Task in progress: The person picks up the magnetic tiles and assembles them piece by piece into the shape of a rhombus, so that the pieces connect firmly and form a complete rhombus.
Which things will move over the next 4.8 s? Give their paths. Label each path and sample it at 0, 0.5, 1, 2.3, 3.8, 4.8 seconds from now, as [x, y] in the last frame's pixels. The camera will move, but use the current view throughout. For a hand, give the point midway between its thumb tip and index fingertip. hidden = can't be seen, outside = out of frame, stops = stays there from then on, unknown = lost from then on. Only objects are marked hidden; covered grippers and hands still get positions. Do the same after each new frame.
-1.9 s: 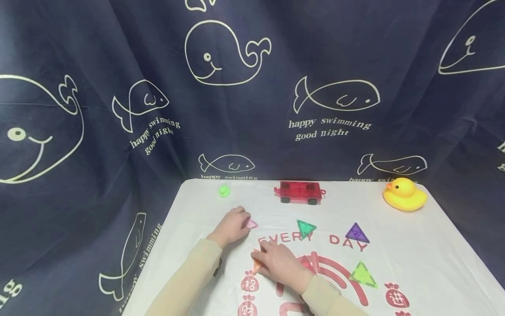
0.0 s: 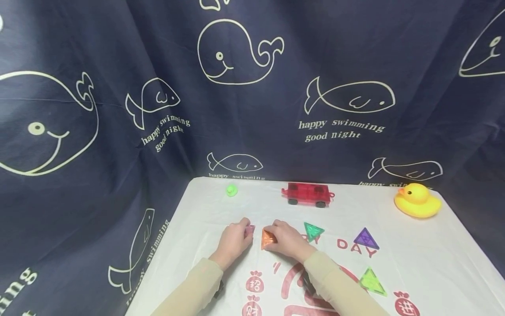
left hand: [255, 230] [259, 227] [264, 229] [264, 238] stops
right hand: [269, 240] [268, 236] [266, 236] [276, 239] [318, 233] [308, 230]

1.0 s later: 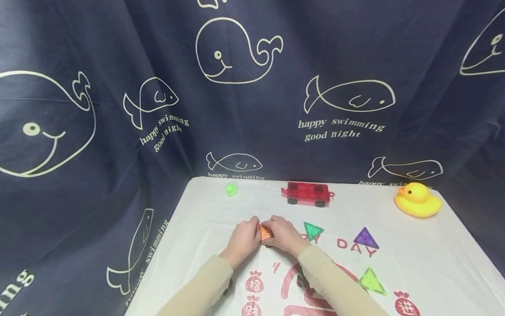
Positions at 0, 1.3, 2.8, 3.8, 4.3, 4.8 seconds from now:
dark green triangular magnetic tile: [312, 230] [312, 230] [312, 230] [304, 228] [303, 228] [298, 226]
right hand: [266, 236] [276, 239] [317, 233] [308, 230] stops

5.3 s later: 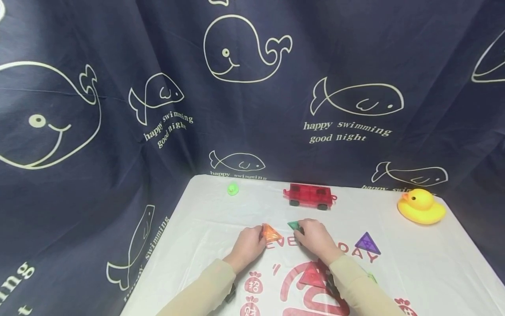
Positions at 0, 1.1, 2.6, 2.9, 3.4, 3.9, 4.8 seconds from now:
dark green triangular magnetic tile: [294, 226] [280, 226] [276, 228] stops
left hand: [269, 237] [271, 236] [272, 236] [272, 237] [270, 236] [275, 240] [312, 271]
right hand: [302, 233] [287, 234] [283, 233] [283, 233] [289, 236] [316, 237] [369, 242]

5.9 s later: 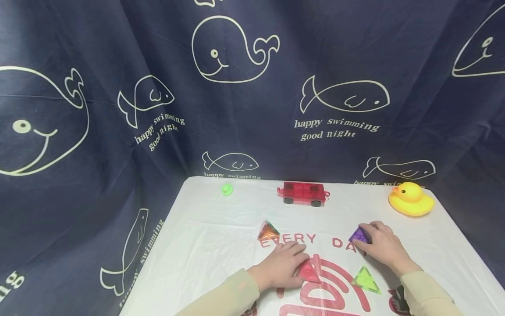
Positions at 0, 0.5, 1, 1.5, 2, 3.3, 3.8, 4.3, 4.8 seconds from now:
red triangular magnetic tile: [307, 272] [305, 271] [299, 267] [295, 261] [290, 256] [288, 251] [288, 248] [289, 244] [295, 239]
purple triangular magnetic tile: [360, 236] [360, 235] [354, 233] [345, 232] [333, 232] [322, 235] [315, 240] [307, 243] [306, 243]
left hand: [312, 270] [309, 270] [305, 266] [299, 260] [294, 255] [291, 251] [291, 248] [292, 243] [298, 240]
right hand: [363, 235] [364, 235] [359, 232] [350, 231] [338, 230] [327, 234] [319, 238] [312, 242] [311, 242]

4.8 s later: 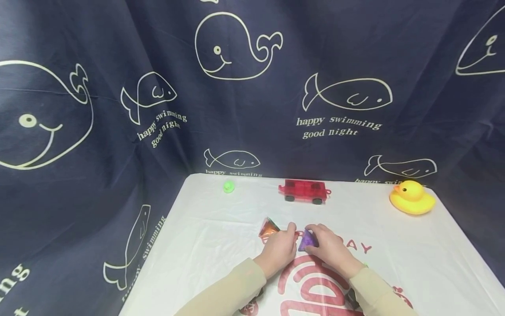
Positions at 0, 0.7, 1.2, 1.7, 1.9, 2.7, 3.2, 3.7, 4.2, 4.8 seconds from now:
lime green triangular magnetic tile: [363, 277] [363, 277] [363, 277] [363, 277] [363, 277] [363, 277] [363, 277] [364, 273] [362, 269] [350, 258]
right hand: [312, 239] [310, 241] [308, 242] [309, 242] [310, 241] [325, 246] [346, 261] [362, 276] [363, 276] [351, 262]

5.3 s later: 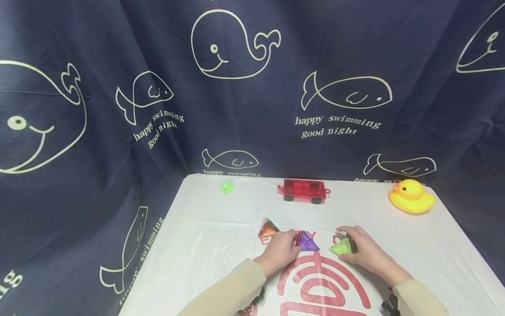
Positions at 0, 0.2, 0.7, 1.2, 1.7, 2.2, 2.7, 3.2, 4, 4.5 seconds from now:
lime green triangular magnetic tile: [342, 248] [339, 243] [334, 237] [325, 234] [319, 233] [316, 234] [314, 233] [315, 234] stops
left hand: [301, 247] [302, 247] [302, 247] [303, 245] [304, 243] [307, 243] [307, 245] [307, 244] [271, 215] [274, 222]
right hand: [342, 245] [341, 240] [337, 240] [330, 237] [323, 237] [319, 238] [318, 240] [318, 237] [319, 233] [318, 237]

